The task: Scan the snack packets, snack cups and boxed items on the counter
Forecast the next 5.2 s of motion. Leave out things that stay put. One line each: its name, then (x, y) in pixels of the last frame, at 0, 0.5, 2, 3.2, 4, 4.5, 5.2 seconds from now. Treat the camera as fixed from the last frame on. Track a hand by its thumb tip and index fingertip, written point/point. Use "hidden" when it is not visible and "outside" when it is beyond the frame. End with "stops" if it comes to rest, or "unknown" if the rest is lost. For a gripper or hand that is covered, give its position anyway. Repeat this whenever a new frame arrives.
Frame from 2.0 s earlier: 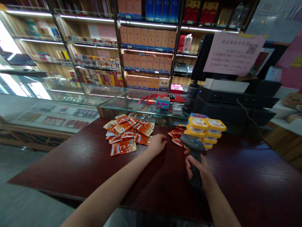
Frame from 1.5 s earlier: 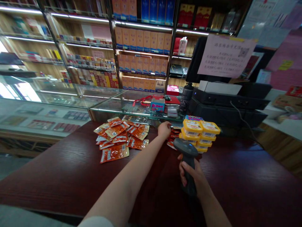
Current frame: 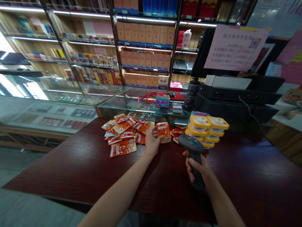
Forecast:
orange snack packet: (163, 132) (159, 131) (139, 136) (139, 139) stops
orange snack packet: hidden hidden hidden hidden (178, 122) (165, 131) (166, 131)
left hand: (163, 136)/(158, 128) (158, 134)/(154, 132) (140, 135)/(140, 133) (164, 138)/(165, 137) (174, 123)/(172, 125) (161, 137)/(158, 140) (162, 138)/(159, 141)

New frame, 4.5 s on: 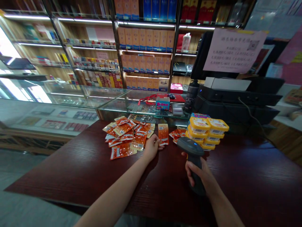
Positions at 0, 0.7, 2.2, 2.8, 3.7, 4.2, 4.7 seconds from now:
orange snack packet: (163, 134) (164, 135) (147, 128) (140, 128) stops
left hand: (161, 139)/(158, 142) (162, 140)/(159, 143) (148, 130)/(145, 129) (139, 130)/(141, 130) (156, 135)/(158, 132) (153, 134)/(156, 132) (177, 129)/(175, 131)

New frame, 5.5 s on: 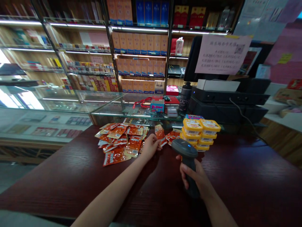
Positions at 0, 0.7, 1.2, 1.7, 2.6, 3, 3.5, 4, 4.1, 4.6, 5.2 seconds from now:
orange snack packet: (160, 136) (162, 139) (160, 138) (123, 128) (118, 132) stops
orange snack packet: hidden hidden hidden hidden (172, 137) (174, 135) (164, 137) (163, 138) (163, 138) (163, 136) (148, 131)
left hand: (162, 139)/(157, 140) (160, 145)/(158, 147) (158, 141)/(155, 143) (123, 125)/(122, 125) (163, 141)/(165, 141) (173, 136)/(170, 133) (164, 143)/(162, 142) (158, 145)/(158, 146) (159, 145)/(159, 146) (158, 142)/(158, 142) unknown

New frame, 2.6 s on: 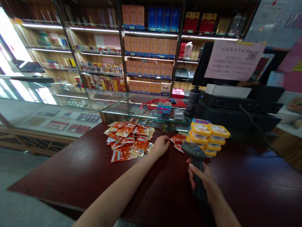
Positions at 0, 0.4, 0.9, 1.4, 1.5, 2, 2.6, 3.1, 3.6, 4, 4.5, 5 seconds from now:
orange snack packet: (178, 139) (181, 137) (170, 138) (169, 139) (169, 139) (169, 137) (155, 132) (145, 128) (142, 131) stops
orange snack packet: hidden hidden hidden hidden hidden hidden hidden (181, 137) (181, 137) (184, 135) (170, 139) (170, 140)
left hand: (169, 142)/(171, 142) (179, 138)/(176, 135) (170, 144)/(168, 143) (164, 146)/(164, 147) (165, 146)/(165, 147) (165, 143)/(164, 142) unknown

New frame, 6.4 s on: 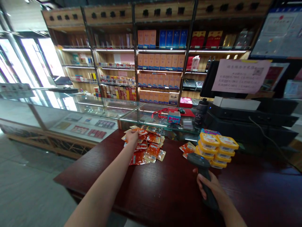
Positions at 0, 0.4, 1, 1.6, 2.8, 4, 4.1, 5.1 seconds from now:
dark gray barcode scanner: (203, 177) (205, 175) (212, 180) (207, 181) (201, 167) (202, 172) (202, 171) (206, 170)
orange snack packet: (187, 148) (187, 148) (189, 147) (178, 148) (176, 146) (141, 132) stops
orange snack packet: hidden hidden hidden (187, 147) (187, 147) (187, 147) (187, 147) (176, 146)
right hand: (197, 173)/(194, 171) (198, 172)/(196, 171) (207, 176)/(203, 175) (201, 178)/(197, 175) (197, 164)/(192, 162) (195, 168)/(193, 168) (196, 167)/(193, 168) (198, 167)/(198, 166)

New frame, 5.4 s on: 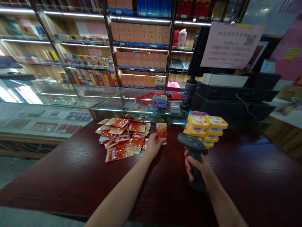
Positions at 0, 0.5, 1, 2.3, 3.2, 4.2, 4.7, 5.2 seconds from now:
dark gray barcode scanner: (195, 158) (190, 162) (190, 162) (189, 162) (226, 175) (195, 178) (197, 167) (196, 172)
orange snack packet: (161, 134) (158, 131) (119, 125) (121, 125) (118, 126) stops
yellow snack cup: (198, 122) (198, 122) (198, 122) (198, 122) (198, 120) (160, 135) (159, 135) (155, 129)
left hand: (164, 140)/(162, 137) (161, 135)/(161, 135) (120, 122)/(117, 124) (128, 129)/(125, 122) (187, 122)/(194, 117) (155, 139)/(159, 135) (156, 141)/(159, 137) (157, 134)/(159, 130)
right hand: (187, 157)/(186, 155) (185, 161)/(180, 154) (185, 162)/(179, 154) (184, 162)/(177, 155) (219, 175)/(209, 163) (182, 176)/(186, 176) (197, 165)/(188, 164) (196, 170)/(189, 169)

